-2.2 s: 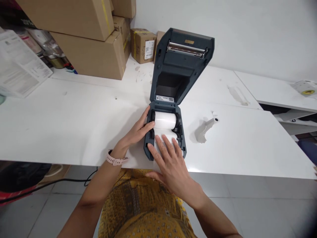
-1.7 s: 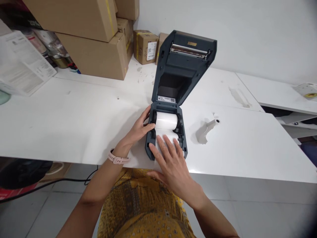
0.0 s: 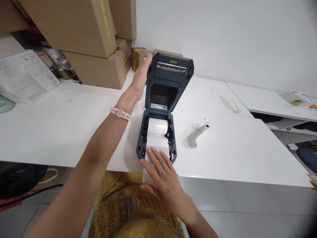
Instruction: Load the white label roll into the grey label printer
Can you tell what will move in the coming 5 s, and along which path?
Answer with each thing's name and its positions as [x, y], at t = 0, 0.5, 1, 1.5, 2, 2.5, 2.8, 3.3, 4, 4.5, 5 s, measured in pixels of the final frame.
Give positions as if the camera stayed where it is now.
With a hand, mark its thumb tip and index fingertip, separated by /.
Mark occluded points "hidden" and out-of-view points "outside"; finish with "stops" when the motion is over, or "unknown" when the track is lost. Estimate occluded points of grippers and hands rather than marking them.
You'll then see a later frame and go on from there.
grey label printer with hinged lid: [161, 118] [163, 130] [160, 134] [160, 134] [162, 132] [161, 133] [161, 135] [161, 136] [160, 126] [161, 113] [160, 112]
right hand: [141, 181]/[140, 160] [204, 165]/[205, 155] [176, 141]/[181, 125] [168, 144]/[179, 127] [169, 145]/[178, 128] [170, 146]/[174, 131] [153, 160]/[157, 144] [173, 157]/[178, 138] [194, 124]/[190, 99] [193, 56]/[186, 56] [168, 113]/[171, 106]

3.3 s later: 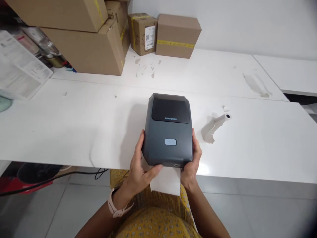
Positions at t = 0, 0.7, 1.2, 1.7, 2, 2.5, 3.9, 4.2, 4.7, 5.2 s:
grey label printer with hinged lid: [169, 130] [168, 122] [168, 103] stops
large white label roll: [166, 121] [166, 121] [166, 121] [166, 121] [164, 119] [210, 113] [198, 112] stops
thin white paper roll: [222, 120] [222, 120] [222, 120] [222, 120] [222, 120] hidden [201, 130] [166, 132] [165, 130] [165, 129]
left hand: [160, 164]/[141, 134] [135, 120]/[140, 104] [153, 124]/[148, 110] [149, 124]/[149, 107] [149, 124]/[148, 107] [149, 124]/[147, 107] [150, 124]/[148, 107] [150, 125]/[149, 107] [153, 125]/[148, 105] [156, 125]/[152, 104]
right hand: [187, 161]/[192, 136] [231, 130]/[220, 84] outside/[210, 8] [179, 106]/[184, 95] [163, 127]/[157, 110] [200, 131]/[193, 90] [212, 135]/[189, 124] [162, 134]/[154, 124] [164, 132]/[156, 127] [162, 147]/[161, 136]

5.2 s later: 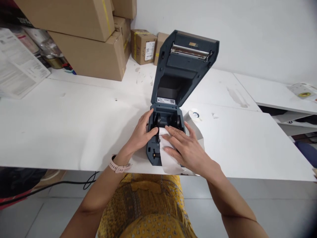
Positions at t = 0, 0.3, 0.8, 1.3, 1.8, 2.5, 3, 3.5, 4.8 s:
grey label printer with hinged lid: [167, 108] [167, 108] [167, 108] [167, 108] [167, 108] [167, 108] [169, 116] [170, 131] [169, 131]
left hand: [157, 127]/[154, 109] [157, 127]/[154, 109] [157, 127]/[155, 109] [157, 127]/[155, 109] [158, 127]/[155, 109] [151, 118]/[149, 108] [138, 112]/[141, 110] [166, 142]/[152, 116] [175, 166]/[174, 187]
right hand: [164, 148]/[162, 138] [167, 147]/[162, 136] [163, 156]/[160, 140] [164, 158]/[159, 145] [163, 162]/[159, 148] [235, 115]/[229, 90] [234, 62]/[199, 67] [187, 149]/[193, 130] [184, 149]/[190, 129]

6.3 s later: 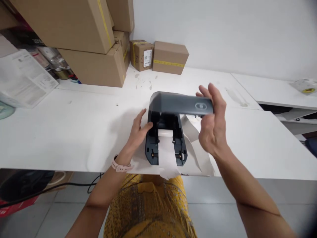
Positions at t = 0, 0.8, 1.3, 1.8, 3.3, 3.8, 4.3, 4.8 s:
grey label printer with hinged lid: [167, 124] [165, 110] stops
large white label roll: [192, 120] [192, 120] [192, 120] [192, 120] [185, 115] [163, 127] stops
thin white paper roll: [165, 133] [165, 130] [170, 133] [220, 128] hidden hidden [205, 129] [205, 129]
right hand: [206, 117]/[210, 84] [159, 125]/[155, 117] [171, 136]/[159, 126] [220, 130]/[218, 124] [175, 119]/[176, 108] [156, 137]/[159, 127] [165, 173]/[154, 146] [217, 41]/[208, 27]

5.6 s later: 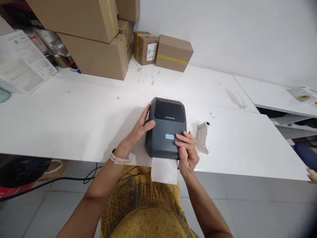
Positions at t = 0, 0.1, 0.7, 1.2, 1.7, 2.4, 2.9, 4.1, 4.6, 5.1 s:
grey label printer with hinged lid: [167, 128] [167, 127] [166, 127] [166, 129] [167, 133] [167, 133] [166, 130] [166, 107] stops
large white label roll: [165, 121] [165, 121] [165, 121] [165, 121] [165, 121] [165, 121] [165, 121] [165, 121] [163, 120] [198, 108]
left hand: [155, 119]/[152, 103] [159, 124]/[152, 104] [164, 142]/[149, 118] [155, 155]/[142, 138] [170, 178]/[162, 181] [161, 170]/[154, 180] [149, 148]/[144, 129] [152, 122]/[149, 109] [149, 124]/[151, 113] [149, 125]/[151, 112]
right hand: [182, 147]/[172, 138] [180, 146]/[176, 134] [179, 144]/[185, 125] [178, 145]/[182, 128] [180, 147]/[168, 138] [172, 145]/[166, 138] [186, 151]/[187, 133] [192, 64]/[217, 40] [160, 129]/[154, 111] [194, 113]/[193, 97]

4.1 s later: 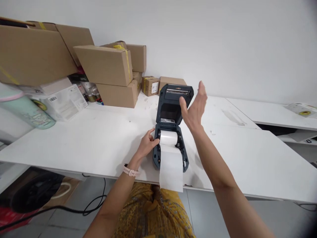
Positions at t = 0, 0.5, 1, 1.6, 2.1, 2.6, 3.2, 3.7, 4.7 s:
grey label printer with hinged lid: [169, 127] [169, 127] [169, 127] [169, 123] [171, 133] [172, 142] [174, 134] [170, 125] [171, 126]
large white label roll: [169, 138] [167, 137] [195, 126] [191, 128] stops
thin white paper roll: [206, 143] [206, 143] [206, 143] [206, 143] [206, 143] [206, 143] [206, 143] [206, 143] [216, 136]
left hand: [158, 139]/[155, 128] [156, 141]/[158, 131] [156, 141]/[157, 131] [156, 141]/[157, 129] [160, 140]/[158, 132] [164, 149]/[152, 133] [161, 139]/[158, 121] [169, 137]/[159, 121] [158, 139]/[157, 122]
right hand: [182, 97]/[195, 84] [165, 145]/[160, 130] [192, 130]/[190, 118] [204, 87]/[194, 82] [199, 134]/[190, 123] [184, 156]/[191, 140] [195, 139]/[192, 120] [194, 73]/[180, 86] [209, 141]/[199, 135]

